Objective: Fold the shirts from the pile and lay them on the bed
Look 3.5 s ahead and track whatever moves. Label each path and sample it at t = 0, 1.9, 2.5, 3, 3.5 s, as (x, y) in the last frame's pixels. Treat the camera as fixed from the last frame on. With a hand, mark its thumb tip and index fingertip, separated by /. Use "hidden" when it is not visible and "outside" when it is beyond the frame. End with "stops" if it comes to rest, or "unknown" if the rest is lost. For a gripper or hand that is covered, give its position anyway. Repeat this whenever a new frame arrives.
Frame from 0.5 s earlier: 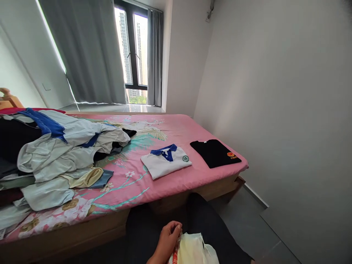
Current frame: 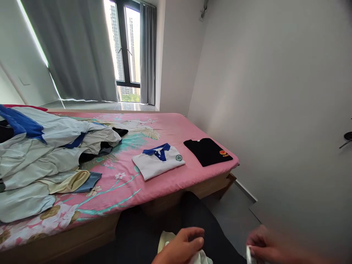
white polo shirt with blue collar: (158, 161) (163, 152) (164, 153) (170, 146) (212, 127)
left hand: (205, 242)/(206, 233) (150, 163)/(145, 170) (147, 166)/(144, 172) unknown
right hand: (249, 256)/outside (179, 158)/(181, 161) (175, 148)/(177, 152) (181, 148)/(178, 150) (223, 128)/(218, 128)

